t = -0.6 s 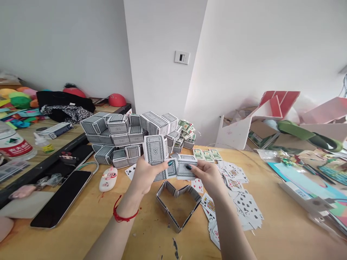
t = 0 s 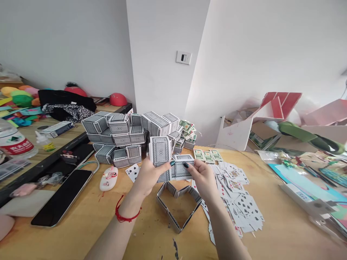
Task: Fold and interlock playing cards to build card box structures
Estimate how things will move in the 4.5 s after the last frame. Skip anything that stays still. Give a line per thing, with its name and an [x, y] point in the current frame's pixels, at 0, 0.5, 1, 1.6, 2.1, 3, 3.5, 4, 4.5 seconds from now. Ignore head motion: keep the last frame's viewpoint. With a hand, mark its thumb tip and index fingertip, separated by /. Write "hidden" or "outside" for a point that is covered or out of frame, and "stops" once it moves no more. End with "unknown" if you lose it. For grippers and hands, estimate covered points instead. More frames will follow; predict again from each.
interlocked folded playing card piece: [169, 162] [170, 158] [187, 196] [186, 200] [186, 200] [164, 160] [163, 182] [158, 173] [155, 168]
left hand: [173, 161]/[170, 153] [173, 165]/[170, 157] [179, 185]/[191, 188] [176, 188]/[189, 191] [178, 188]/[185, 192] [171, 165]/[167, 155] [172, 179]/[171, 172] [169, 178]/[166, 168] [170, 176]/[169, 171]
right hand: [186, 163]/[186, 169] [188, 167]/[186, 162] [200, 167]/[203, 175] [202, 166]/[207, 173] [201, 165]/[204, 172] [201, 165]/[198, 159] [200, 169]/[197, 166] [202, 168]/[200, 164] [199, 170]/[197, 165]

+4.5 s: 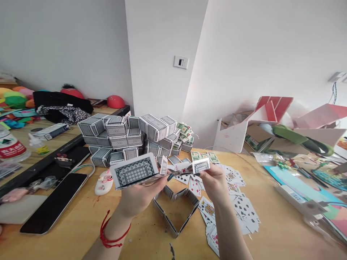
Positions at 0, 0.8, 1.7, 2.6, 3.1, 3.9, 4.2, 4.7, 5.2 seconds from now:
interlocked folded playing card piece: [152, 170] [166, 194] [168, 188] [186, 208] [186, 208] [187, 209] [187, 207] [169, 193] [168, 168]
left hand: [166, 179]/[166, 174] [164, 190]/[172, 184] [171, 187]/[170, 178] [183, 193]/[185, 200] [181, 193]/[183, 202] [181, 193]/[185, 202] [182, 193]/[186, 203] unknown
right hand: [196, 172]/[194, 168] [197, 173]/[196, 169] [197, 175]/[195, 174] [203, 175]/[203, 184] [207, 172]/[207, 180] [202, 171]/[201, 179] [204, 172]/[202, 181] [192, 177]/[187, 179] [179, 172]/[179, 175]

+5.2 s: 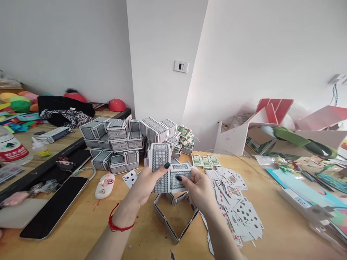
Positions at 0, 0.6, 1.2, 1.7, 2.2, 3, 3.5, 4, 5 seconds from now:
interlocked folded playing card piece: [168, 171] [172, 171] [174, 171] [175, 170] [179, 168] [177, 168] [180, 168] [184, 167] [183, 167]
left hand: [168, 166]/[171, 162] [177, 180]/[176, 169] [176, 179]/[174, 167] [176, 179]/[174, 167] [176, 176]/[171, 165] [175, 175]/[170, 164] [182, 176]/[182, 172] [177, 173]/[173, 183] [174, 174]/[167, 186]
right hand: [180, 175]/[179, 178] [181, 175]/[181, 172] [184, 176]/[184, 171] [186, 174]/[187, 172] [189, 172]/[190, 168] [187, 177]/[184, 174] [187, 175]/[186, 173] [192, 173]/[190, 170] [195, 172]/[194, 170]

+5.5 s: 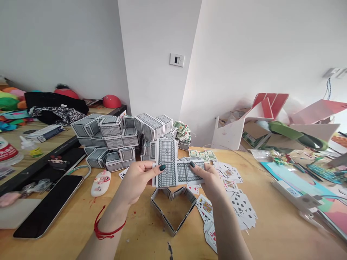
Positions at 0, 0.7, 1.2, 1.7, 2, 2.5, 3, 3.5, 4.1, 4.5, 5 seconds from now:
interlocked folded playing card piece: [175, 166] [175, 168] [177, 159] [171, 154] [173, 152] [176, 148] [173, 149] [172, 150] [182, 156] [181, 157] [187, 158]
right hand: [190, 165]/[189, 170] [188, 162]/[186, 167] [186, 163]/[184, 161] [186, 166]/[192, 151] [184, 165]/[205, 144] [181, 165]/[180, 163] [177, 166]/[179, 163] [179, 164]/[183, 167] [178, 166]/[178, 163] [182, 163]/[182, 158] [178, 168]/[179, 169]

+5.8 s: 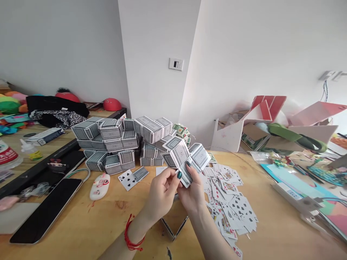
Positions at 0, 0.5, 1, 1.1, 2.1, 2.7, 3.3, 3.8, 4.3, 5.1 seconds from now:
interlocked folded playing card piece: [185, 160] [158, 151] [170, 155] [169, 156] [175, 153] [178, 154] [171, 153] [171, 159] [172, 159] [169, 157]
left hand: [180, 175]/[180, 184] [159, 163]/[159, 168] [167, 172]/[169, 176] [166, 173]/[169, 178] [170, 176]/[173, 182] [172, 178]/[178, 178] [161, 166]/[163, 168] [165, 164]/[168, 163] [166, 164]/[172, 163] [158, 159]/[160, 157]
right hand: [186, 165]/[185, 167] [178, 169]/[178, 162] [173, 172]/[171, 164] [174, 172]/[170, 165] [176, 173]/[169, 165] [178, 173]/[173, 184] [176, 174]/[174, 163] [171, 178]/[177, 154] [171, 179]/[170, 160] [187, 166]/[185, 159]

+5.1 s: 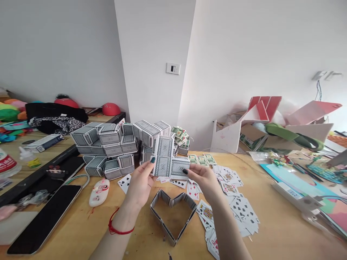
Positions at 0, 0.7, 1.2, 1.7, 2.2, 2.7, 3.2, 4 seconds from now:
interlocked folded playing card piece: [169, 160] [167, 167] [162, 164] [147, 160] [147, 163] [146, 162] [152, 167] [156, 171]
single black-pip playing card: [179, 181] [179, 181] [179, 181] [179, 181] [175, 178] [181, 170] [179, 179] [180, 178]
left hand: [158, 163]/[160, 161] [166, 169]/[164, 160] [165, 170]/[162, 162] [149, 164]/[148, 157] [146, 167]/[147, 155] [144, 168]/[145, 161] [149, 169]/[151, 163] [154, 172]/[156, 163]
right hand: [186, 169]/[185, 162] [180, 169]/[175, 166] [171, 181]/[170, 165] [184, 180]/[183, 171] [182, 187]/[181, 176] [183, 170]/[186, 173] [192, 183]/[183, 183] [194, 181]/[181, 183]

